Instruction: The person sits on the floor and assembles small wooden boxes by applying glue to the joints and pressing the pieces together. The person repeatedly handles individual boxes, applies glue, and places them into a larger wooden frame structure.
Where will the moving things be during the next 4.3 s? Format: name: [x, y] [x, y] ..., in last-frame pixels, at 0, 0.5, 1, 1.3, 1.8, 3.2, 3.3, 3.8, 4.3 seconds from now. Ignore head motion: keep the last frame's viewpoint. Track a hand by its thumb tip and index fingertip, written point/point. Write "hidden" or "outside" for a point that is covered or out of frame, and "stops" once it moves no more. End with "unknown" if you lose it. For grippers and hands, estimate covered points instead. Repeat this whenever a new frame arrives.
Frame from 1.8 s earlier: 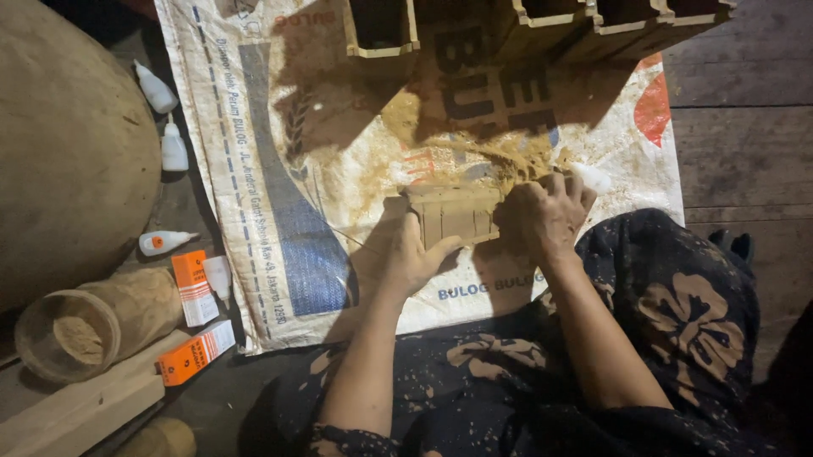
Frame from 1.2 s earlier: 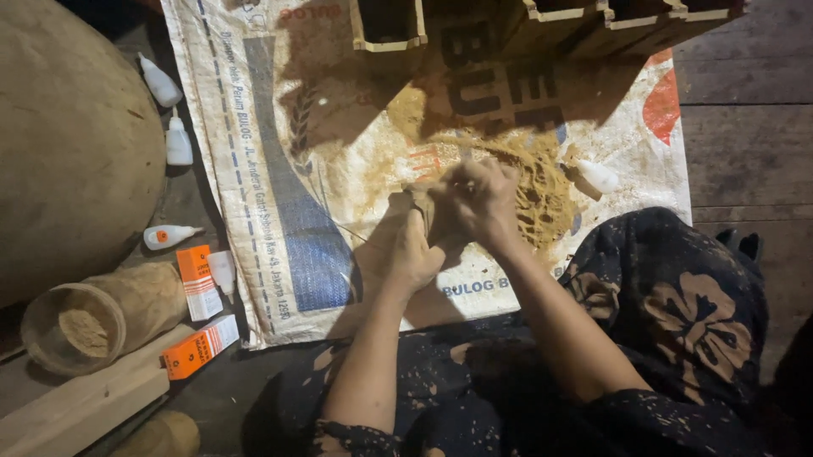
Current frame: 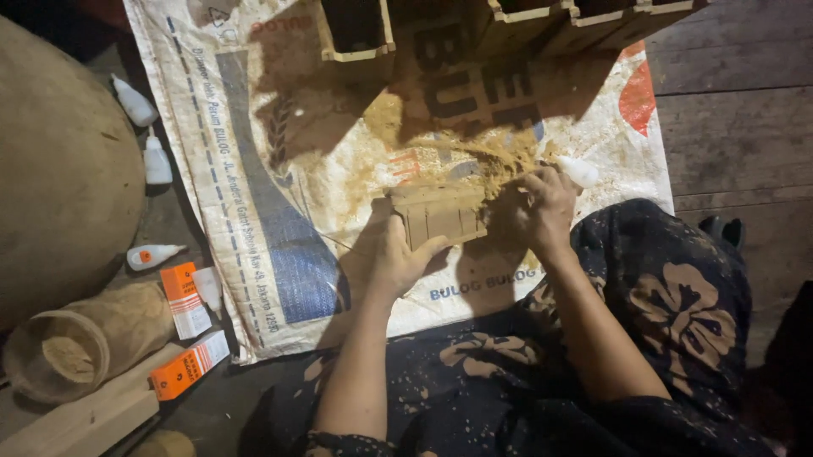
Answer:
left hand: [448, 241]/[413, 235] [446, 240]/[413, 233] [445, 243]/[414, 227] [445, 244]/[413, 233] [446, 242]/[414, 233] [422, 250]/[408, 241] [435, 261]/[415, 235] [410, 262]/[413, 234] [449, 240]/[416, 230]
right hand: [509, 192]/[512, 190] [470, 203]/[478, 171] [475, 188]/[478, 169] [470, 180]/[476, 165] [503, 176]/[506, 180] [439, 192]/[439, 192] [413, 203]/[417, 200] [406, 191]/[407, 177] [497, 184]/[502, 182]

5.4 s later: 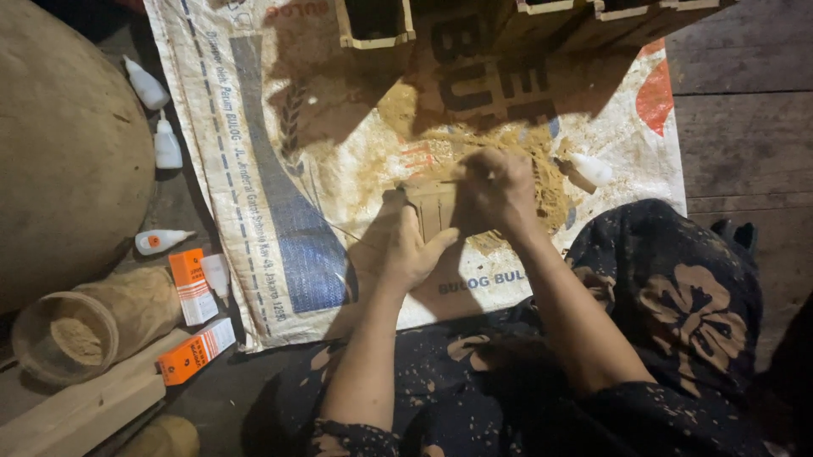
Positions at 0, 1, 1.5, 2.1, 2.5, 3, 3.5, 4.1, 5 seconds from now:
white glue bottle: [592, 169] [592, 169] [592, 169] [592, 178] [490, 248] [481, 245] [479, 252] [481, 242] [426, 221]
left hand: [453, 237]/[425, 227] [458, 237]/[426, 223] [458, 234]/[426, 223] [445, 217]/[425, 216] [427, 224]/[417, 207] [427, 223]/[419, 205] [426, 218]/[428, 215] [407, 202]/[425, 231] [382, 214]/[422, 230]
right hand: [458, 174]/[460, 167] [462, 192]/[465, 173] [533, 154]/[532, 152] [574, 185]/[596, 165] [482, 256]/[495, 230] [469, 260]/[476, 236] [486, 277]/[481, 247] [470, 252]/[480, 229] [443, 225]/[439, 214]

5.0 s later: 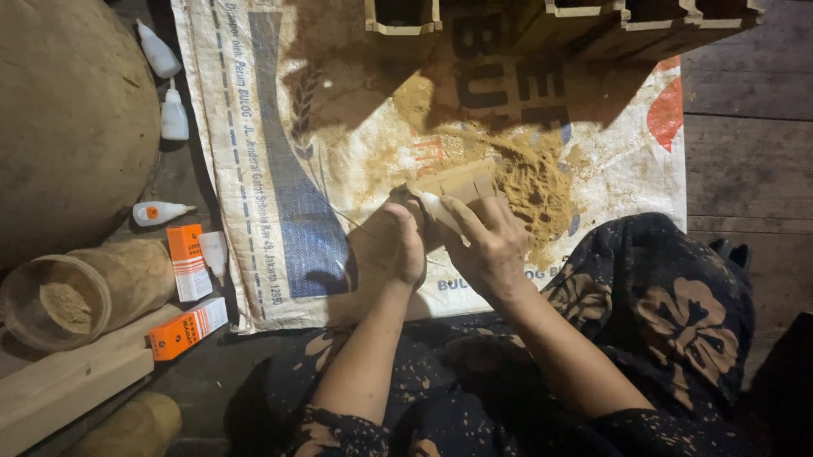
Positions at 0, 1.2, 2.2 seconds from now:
white glue bottle: [438, 211] [441, 207] [465, 200]
left hand: [393, 201]/[430, 221] [400, 204]/[437, 221] [391, 208]/[435, 206]
right hand: [451, 218]/[448, 207] [448, 217]/[448, 206] [468, 206]/[475, 193]

